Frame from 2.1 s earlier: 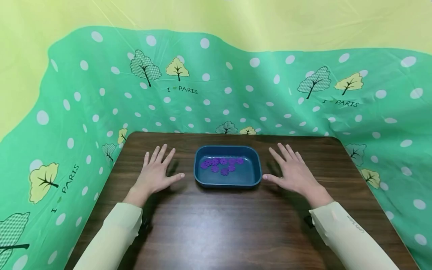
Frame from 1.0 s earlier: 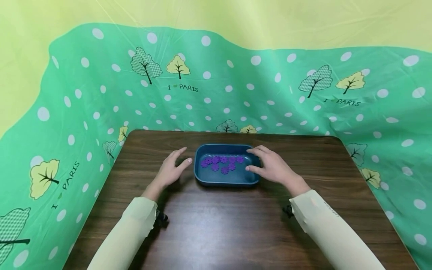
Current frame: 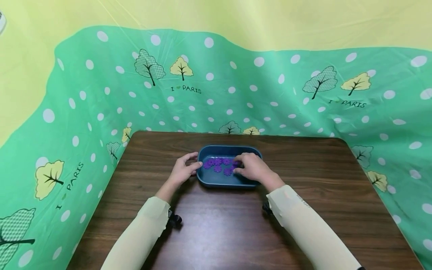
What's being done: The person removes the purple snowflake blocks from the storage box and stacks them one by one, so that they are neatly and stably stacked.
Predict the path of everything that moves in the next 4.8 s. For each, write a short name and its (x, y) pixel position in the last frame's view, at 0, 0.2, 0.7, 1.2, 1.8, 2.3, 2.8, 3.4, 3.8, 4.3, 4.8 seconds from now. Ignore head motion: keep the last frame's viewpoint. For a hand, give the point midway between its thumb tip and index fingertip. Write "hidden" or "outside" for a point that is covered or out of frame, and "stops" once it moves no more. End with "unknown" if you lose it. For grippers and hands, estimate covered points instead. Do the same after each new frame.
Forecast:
purple snowflake block: (235, 167) (235, 167) (234, 168) (233, 169) (232, 169) (231, 169) (233, 168) (236, 164) (241, 162) (251, 159) (262, 156)
right hand: (240, 167) (239, 167) (239, 169) (238, 170) (238, 169) (238, 169) (238, 169) (241, 165) (246, 163) (257, 159) (270, 158)

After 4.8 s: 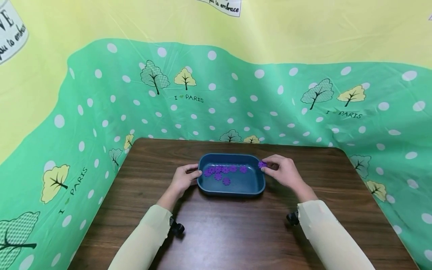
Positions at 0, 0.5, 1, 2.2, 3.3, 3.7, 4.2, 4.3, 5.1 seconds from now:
purple snowflake block: (262, 164) (272, 169) (274, 172) (276, 174) hidden hidden (277, 175) stops
right hand: (270, 166) (280, 169) (283, 173) (285, 176) (274, 166) (257, 167) (240, 176) (238, 178) (232, 181)

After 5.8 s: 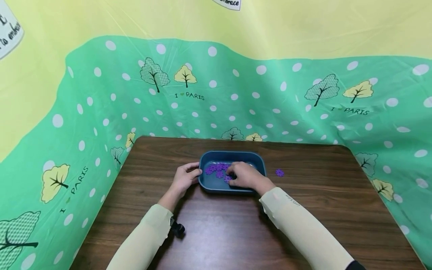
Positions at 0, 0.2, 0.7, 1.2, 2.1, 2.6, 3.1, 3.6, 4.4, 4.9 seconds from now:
purple snowflake block: (227, 178) (228, 178) (228, 179) (229, 178) (236, 171) (246, 166) (260, 163) (275, 166) (280, 172) (279, 172)
right hand: (233, 180) (233, 179) (233, 180) (234, 179) (240, 172) (251, 167) (266, 166) (282, 168) (290, 174) (289, 174)

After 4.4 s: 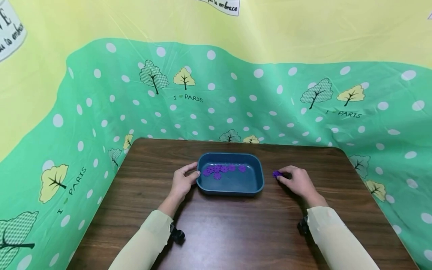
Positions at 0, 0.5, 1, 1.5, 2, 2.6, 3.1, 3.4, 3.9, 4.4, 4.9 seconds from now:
right hand: (287, 175) (285, 175) (285, 175) (285, 175) (285, 176) (285, 174) (271, 162) (256, 160) (236, 168) (230, 172) (230, 173)

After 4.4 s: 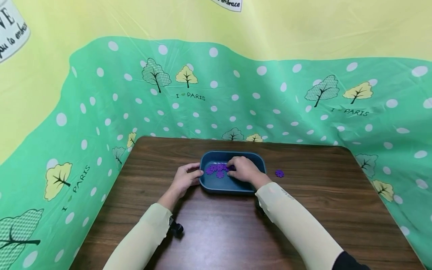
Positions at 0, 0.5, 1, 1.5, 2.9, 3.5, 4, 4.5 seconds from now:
purple snowflake block: (227, 168) (227, 169) (227, 169) (227, 169) (235, 165) (252, 161) (269, 161) (281, 169)
right hand: (233, 171) (233, 171) (233, 171) (232, 172) (242, 167) (259, 162) (277, 162) (289, 171)

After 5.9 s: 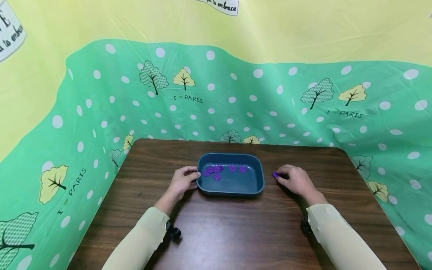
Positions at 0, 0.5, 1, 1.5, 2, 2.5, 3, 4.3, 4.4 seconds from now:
right hand: (285, 176) (285, 175) (282, 166) (267, 160) (248, 163) (240, 167) (237, 170) (238, 174) (238, 174)

